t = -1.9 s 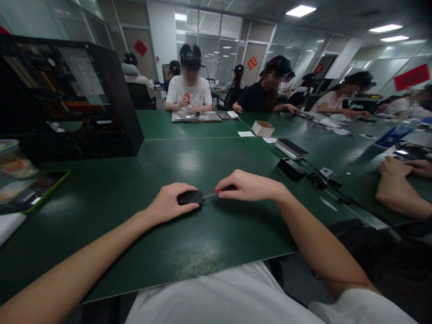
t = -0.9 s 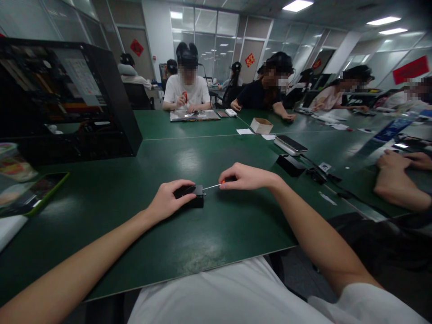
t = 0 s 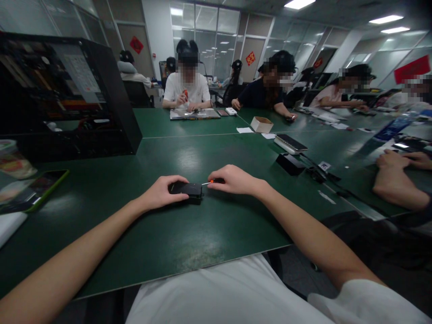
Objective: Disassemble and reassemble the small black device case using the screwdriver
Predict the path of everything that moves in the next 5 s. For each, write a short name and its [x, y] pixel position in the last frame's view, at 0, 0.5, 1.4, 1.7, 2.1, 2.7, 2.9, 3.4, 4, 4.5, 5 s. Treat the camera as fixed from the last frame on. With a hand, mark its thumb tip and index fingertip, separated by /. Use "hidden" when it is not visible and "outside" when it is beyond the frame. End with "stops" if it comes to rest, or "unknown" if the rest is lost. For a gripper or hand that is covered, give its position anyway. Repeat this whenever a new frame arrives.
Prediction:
black case body with green circuit board: [188, 194] [188, 194] [190, 196] [192, 196] [192, 197] [189, 201] [188, 199] [187, 201] [253, 166] [311, 184] [311, 191]
flat black case cover: [188, 188] [188, 187] [190, 188] [191, 189] [191, 187] [188, 186] [183, 182] [182, 187] [186, 195] [193, 195] [234, 242]
left hand: [189, 196]/[188, 186] [189, 195]/[189, 185] [184, 196]/[186, 184] [185, 196]/[186, 184] [185, 192]/[186, 186] [182, 180]/[178, 192] [178, 173]/[177, 184] [181, 185]/[182, 185] [184, 190]/[186, 189] [192, 198]/[194, 197] [223, 240]/[237, 236]
right hand: [208, 187]/[209, 185] [206, 187]/[204, 184] [206, 186]/[202, 183] [213, 186]/[209, 183] [212, 183]/[208, 180] [204, 186]/[194, 176] [201, 195]/[192, 177] [187, 214]/[180, 191] [253, 172]/[248, 156] [308, 187]/[312, 176] [242, 246]/[229, 215]

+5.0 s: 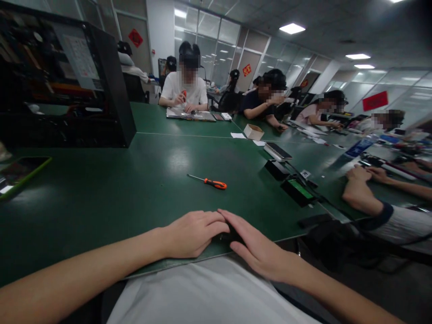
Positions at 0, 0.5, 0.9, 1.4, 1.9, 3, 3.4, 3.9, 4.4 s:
flat black case cover: [226, 235] [259, 187] [304, 184] [300, 184] [297, 184] [296, 189] stops
closed black device case: [277, 169] [277, 169] [277, 169] [277, 169] [277, 169] [275, 171] [253, 161] [177, 193] [188, 200]
left hand: [214, 236]/[228, 232] [210, 221]/[221, 215] [210, 223]/[218, 223] [209, 224]/[215, 227] [209, 226]/[215, 229] [210, 229]/[214, 232] [210, 225]/[215, 225] [185, 204]/[188, 187] [192, 207]/[195, 196]
right hand: [232, 241]/[222, 211] [268, 195]/[258, 186] [310, 192]/[306, 185] [301, 193]/[299, 186] [296, 186]/[291, 185] [273, 171]/[284, 171] [254, 165]/[265, 166] [190, 195]/[192, 194] [209, 180]/[209, 182]

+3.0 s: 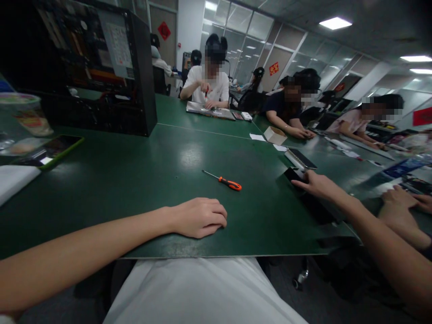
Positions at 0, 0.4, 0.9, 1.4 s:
closed black device case: [298, 178] [280, 165] [195, 188] [206, 197]
left hand: [220, 227]/[224, 231] [221, 223]/[226, 224] [198, 198]/[203, 182] [205, 203]/[209, 192]
right hand: [293, 178]/[305, 180] [274, 169]/[285, 171] [205, 190]/[206, 189] [223, 178]/[222, 180]

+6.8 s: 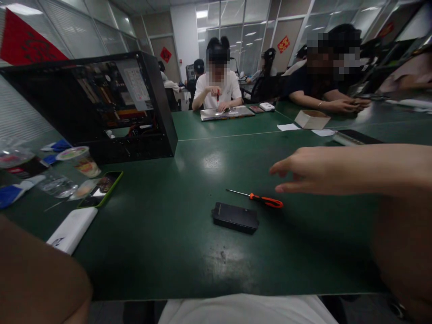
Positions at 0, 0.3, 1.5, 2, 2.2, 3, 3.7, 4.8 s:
orange and black screwdriver: [254, 197] [254, 197] [239, 198] [239, 200] [242, 197] [245, 194] [246, 191] [242, 191]
closed black device case: [235, 218] [235, 218] [233, 214] [234, 215] [233, 213] [227, 211] [227, 208] [224, 208]
right hand: [272, 183]/[269, 176] [264, 196]/[258, 187] [231, 211]/[240, 214] [229, 209]/[241, 214] [228, 208]/[238, 212] [236, 214]/[251, 207] [234, 203]/[246, 204] [231, 202]/[239, 202]

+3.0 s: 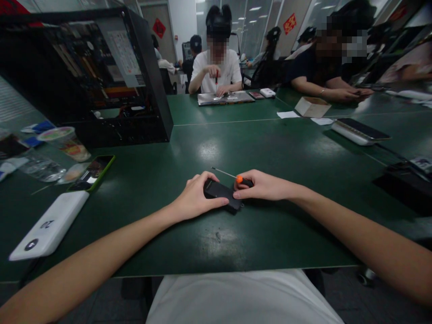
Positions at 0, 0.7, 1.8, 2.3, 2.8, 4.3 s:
orange and black screwdriver: [241, 180] [242, 177] [238, 177] [240, 178] [234, 185] [251, 181]
closed black device case: [223, 195] [223, 193] [220, 193] [218, 187] [219, 184] [221, 184]
left hand: [226, 203]/[217, 184] [225, 196]/[222, 184] [225, 197]/[225, 185] [220, 191]/[213, 166] [226, 200]/[214, 167] [227, 204]/[215, 165]
right hand: [232, 199]/[246, 193] [230, 189]/[242, 190] [227, 188]/[235, 188] [228, 187]/[235, 191] [221, 197]/[230, 199] [259, 177]/[262, 170]

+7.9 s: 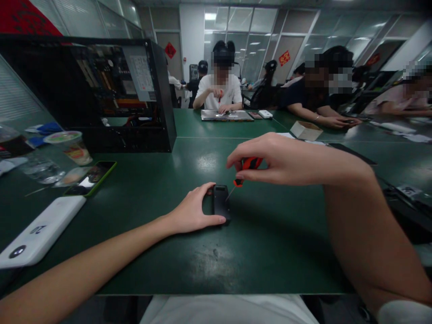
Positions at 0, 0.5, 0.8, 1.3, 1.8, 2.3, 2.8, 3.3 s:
right hand: [239, 175]/[230, 174] [232, 174]/[227, 175] [235, 174]/[227, 175] [233, 173]/[225, 176] [236, 170]/[232, 173] [238, 172]/[238, 179] [239, 176]/[241, 181] [231, 175]/[234, 181]

